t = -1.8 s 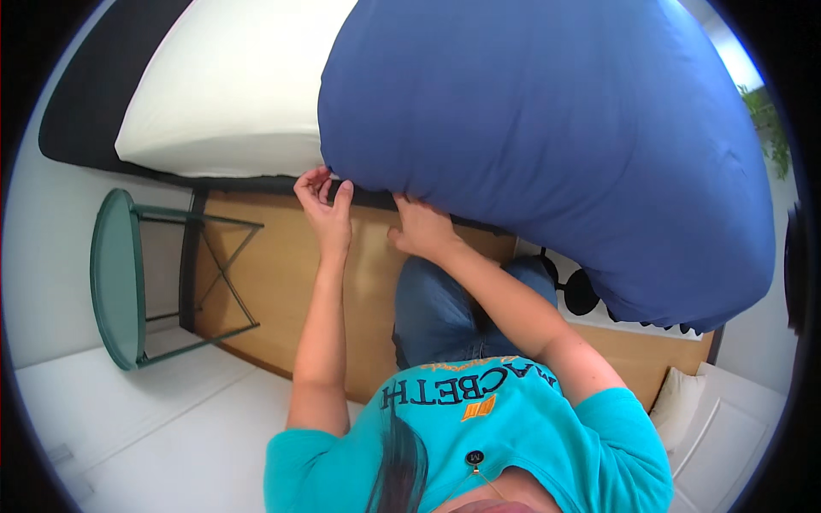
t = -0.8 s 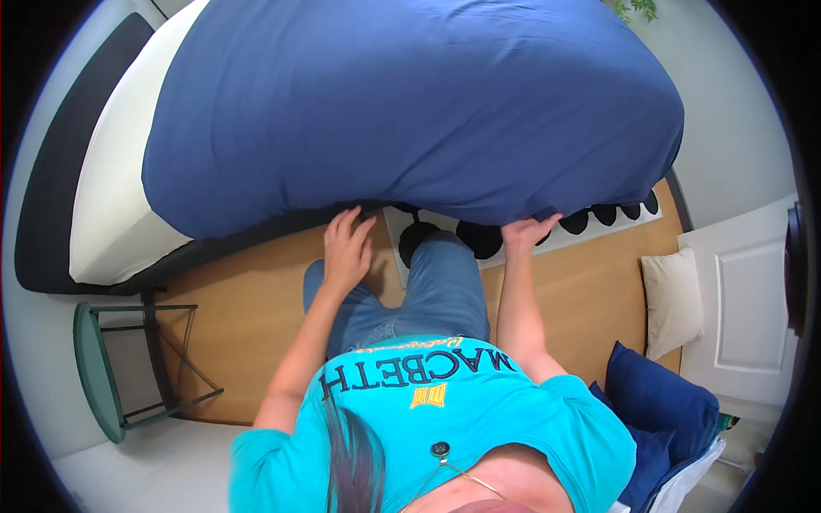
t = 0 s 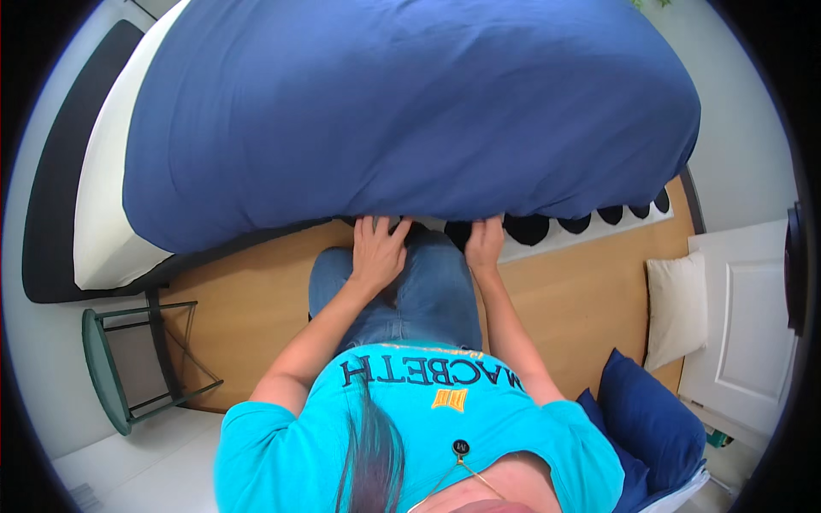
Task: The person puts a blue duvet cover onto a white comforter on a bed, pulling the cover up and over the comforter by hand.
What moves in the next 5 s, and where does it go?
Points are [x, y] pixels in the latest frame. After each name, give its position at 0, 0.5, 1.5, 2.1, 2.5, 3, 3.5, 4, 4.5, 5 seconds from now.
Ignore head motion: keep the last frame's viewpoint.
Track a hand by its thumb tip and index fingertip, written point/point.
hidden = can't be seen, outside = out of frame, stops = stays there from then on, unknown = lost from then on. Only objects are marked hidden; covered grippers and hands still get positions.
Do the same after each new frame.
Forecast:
blue duvet: [410, 71] [405, 89] [386, 80] [362, 77] [384, 56] [394, 61] [431, 43] [457, 41] [449, 40] [452, 34]
left hand: [396, 240]/[401, 216] [398, 194]/[399, 177] [392, 201]/[394, 181] [324, 235]/[319, 215] [324, 228]/[320, 207] [394, 234]/[404, 217] [462, 229]/[480, 215] [476, 220]/[499, 190] [494, 186]/[508, 162] [498, 170]/[507, 152]
right hand: [481, 214]/[480, 208] [448, 164]/[456, 141] [420, 199]/[423, 184] [366, 214]/[367, 197] [369, 221]/[371, 217] [456, 186]/[460, 189] [586, 216]/[558, 212] [602, 180]/[599, 170] [601, 164]/[602, 173] [529, 161]/[535, 141]

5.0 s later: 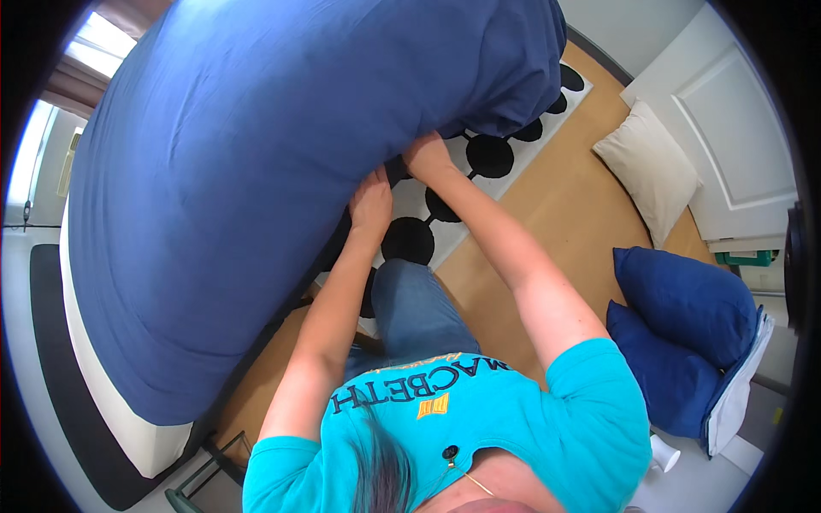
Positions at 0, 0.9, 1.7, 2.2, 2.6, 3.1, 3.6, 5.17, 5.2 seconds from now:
blue duvet: [250, 103] [242, 115] [235, 108] [266, 72] [311, 35] [335, 14] [318, 20] [301, 22] [302, 19]
left hand: [377, 185]/[373, 163] [343, 249]/[327, 218] [364, 220]/[358, 191] [376, 223]/[368, 196] [433, 165]/[429, 144] [421, 173]/[401, 162] [418, 194]/[409, 190] [413, 157]/[401, 156] [413, 156]/[401, 155]
right hand: [401, 153]/[395, 129] [386, 192]/[378, 173] [373, 186]/[369, 179] [467, 151]/[453, 154] [536, 67]/[515, 64] [519, 60]/[512, 64] [505, 96]/[503, 103] [558, 50]/[533, 42] [563, 53]/[538, 46]

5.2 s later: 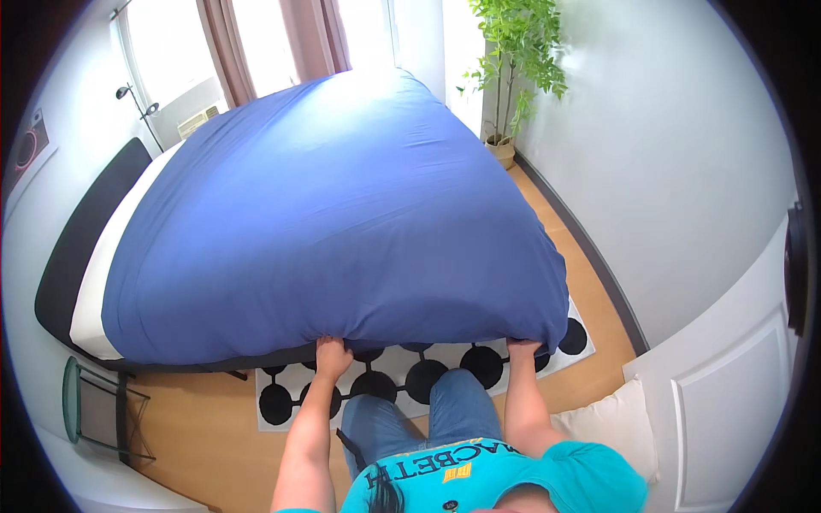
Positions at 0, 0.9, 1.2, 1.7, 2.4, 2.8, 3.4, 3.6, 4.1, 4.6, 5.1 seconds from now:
blue duvet: [331, 203] [334, 198] [336, 194] [333, 202] [345, 194] [334, 201] [350, 202] [357, 220] [326, 238] [338, 230] [342, 227]
left hand: [348, 350]/[342, 344] [348, 351]/[339, 343] [354, 348]/[346, 342] [347, 351]/[340, 345] [356, 351]/[348, 338] [348, 354]/[342, 342] [349, 352]/[342, 333] [356, 364]/[354, 342] [388, 354]/[389, 331] [387, 337]/[385, 319] [410, 358]/[413, 329]
right hand: [552, 321]/[535, 305] [564, 272]/[548, 262] [541, 319]/[531, 319] [563, 310]/[553, 298] [549, 305]/[536, 302] [564, 296]/[550, 288] [563, 287]/[550, 286] [577, 283]/[560, 285] [448, 354]/[447, 341] [429, 321]/[434, 302] [448, 321]/[452, 300]

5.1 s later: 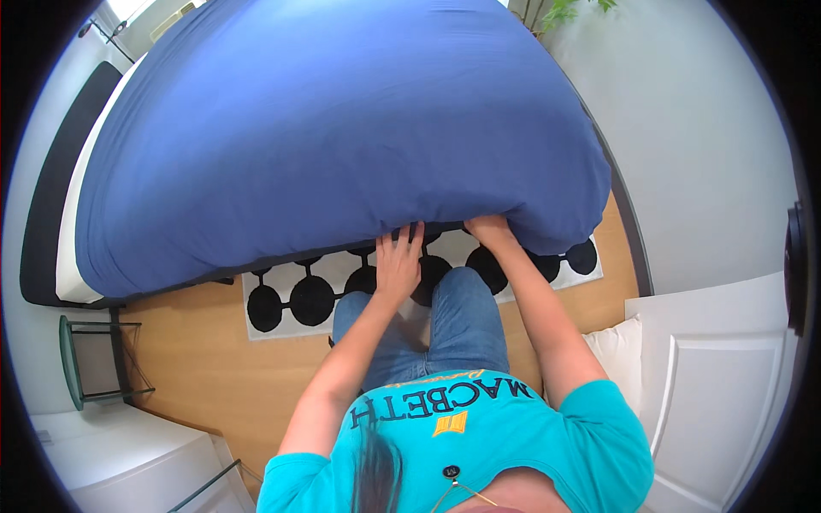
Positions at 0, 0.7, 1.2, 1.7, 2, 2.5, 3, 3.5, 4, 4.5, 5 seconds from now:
blue duvet: [336, 103] [350, 79] [363, 108] [310, 102] [306, 105] [314, 79] [285, 76] [288, 109] [360, 90] [409, 83] [420, 78]
left hand: [414, 259]/[421, 227] [439, 241]/[440, 216] [473, 220]/[479, 200] [407, 262]/[419, 231] [388, 265]/[394, 232] [379, 239]/[381, 220] [353, 256]/[351, 232] [371, 254]/[368, 234] [409, 243]/[415, 211] [496, 260]/[521, 240] [492, 239]/[511, 214]
right hand: [460, 219]/[465, 194] [457, 254]/[460, 229] [477, 217]/[482, 196] [508, 204]/[498, 215] [492, 222]/[488, 243] [465, 224]/[477, 209] [469, 224]/[476, 210] [469, 229]/[476, 205] [471, 227]/[480, 213] [591, 204]/[574, 196] [572, 199]/[563, 196]

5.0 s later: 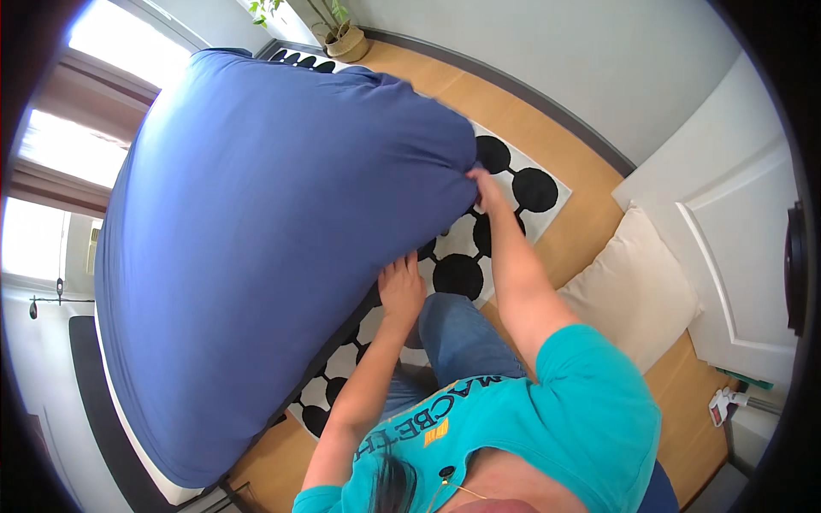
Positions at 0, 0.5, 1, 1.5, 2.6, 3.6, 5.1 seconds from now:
blue duvet: [244, 212] [238, 220] [241, 219] [245, 213] [235, 206] [238, 240] [205, 250]
left hand: [410, 280]/[405, 248] [432, 259]/[414, 227] [417, 239]/[405, 215] [459, 265]/[454, 235] [425, 239]/[418, 215] [387, 277]/[379, 259] [445, 333]/[438, 310]
right hand: [461, 166]/[455, 166] [433, 110]/[409, 114] [439, 166]/[438, 175] [431, 121]/[415, 126] [433, 152]/[437, 147] [399, 235]/[401, 231] [681, 348]/[673, 349]

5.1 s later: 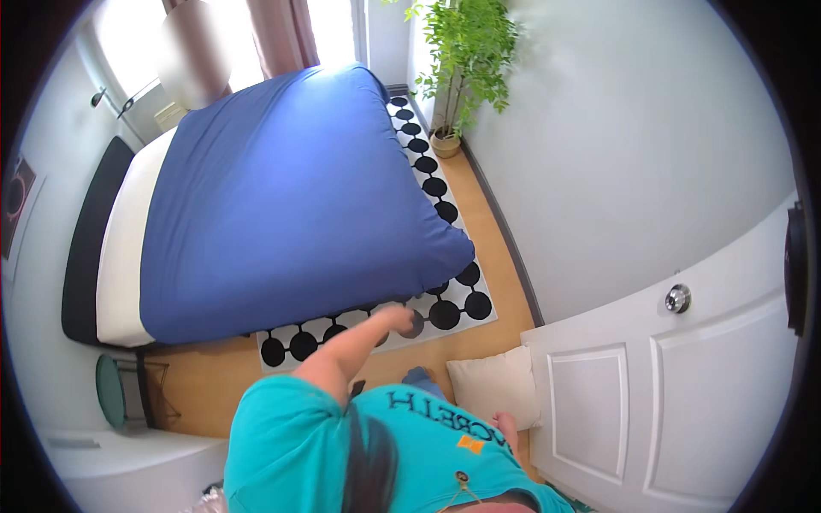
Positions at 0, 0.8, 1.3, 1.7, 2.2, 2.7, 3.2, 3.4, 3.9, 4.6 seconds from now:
blue duvet: [285, 199] [285, 199] [285, 199] [285, 199] [285, 199] [273, 185] [280, 182] [283, 183] [283, 170] [283, 170]
left hand: [411, 329]/[411, 322] [420, 242]/[416, 234] [445, 203]/[439, 197] [401, 190]/[393, 187] [378, 154]/[368, 156] [385, 164]/[384, 166] [381, 147]/[377, 151] [364, 115]/[350, 115] [370, 100]/[352, 100] [351, 80]/[330, 87]
right hand: [501, 415]/[498, 415] [563, 267]/[561, 270] [545, 190]/[542, 194] [482, 139]/[479, 143] [398, 104]/[398, 108] [369, 116]/[377, 120] [376, 103]/[385, 105] [377, 94]/[378, 89] [410, 93]/[413, 95] [332, 51]/[330, 50]

